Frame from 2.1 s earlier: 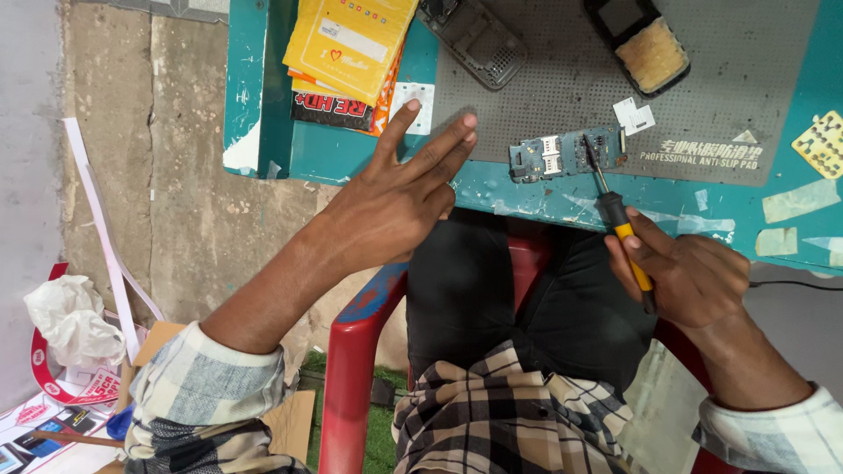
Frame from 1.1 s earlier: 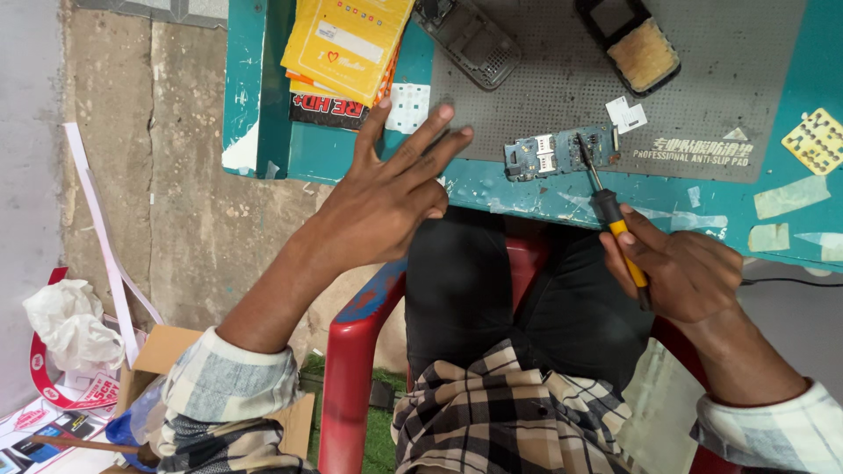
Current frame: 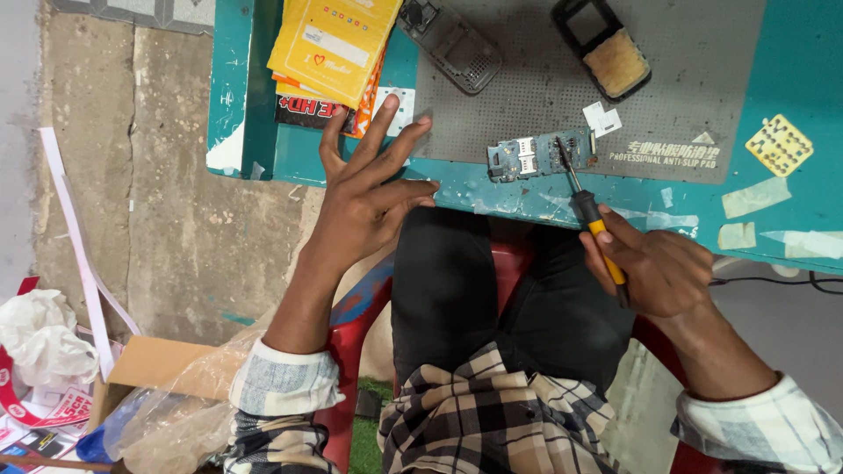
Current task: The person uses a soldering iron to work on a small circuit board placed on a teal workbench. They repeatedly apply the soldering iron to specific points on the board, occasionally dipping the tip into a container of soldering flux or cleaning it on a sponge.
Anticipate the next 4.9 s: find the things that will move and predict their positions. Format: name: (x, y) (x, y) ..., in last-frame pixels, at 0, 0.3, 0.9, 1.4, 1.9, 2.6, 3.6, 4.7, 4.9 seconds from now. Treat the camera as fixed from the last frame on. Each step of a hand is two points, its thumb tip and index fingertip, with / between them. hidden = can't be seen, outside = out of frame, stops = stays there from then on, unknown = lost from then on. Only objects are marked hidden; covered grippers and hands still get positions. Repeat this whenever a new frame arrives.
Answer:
yellow and black soldering iron: (591, 219) (592, 220) (598, 221) (604, 224) (608, 224) (609, 221) (601, 224) stops
left hand: (432, 199)/(433, 196) (437, 181)/(433, 180) (524, 185)/(510, 132) (523, 181)/(515, 127) stops
right hand: (584, 230)/(613, 239) (587, 231)/(615, 242) (596, 233)/(621, 241) (602, 232)/(626, 241) (605, 234)/(631, 245) (608, 230)/(634, 242) (600, 241)/(612, 240) stops

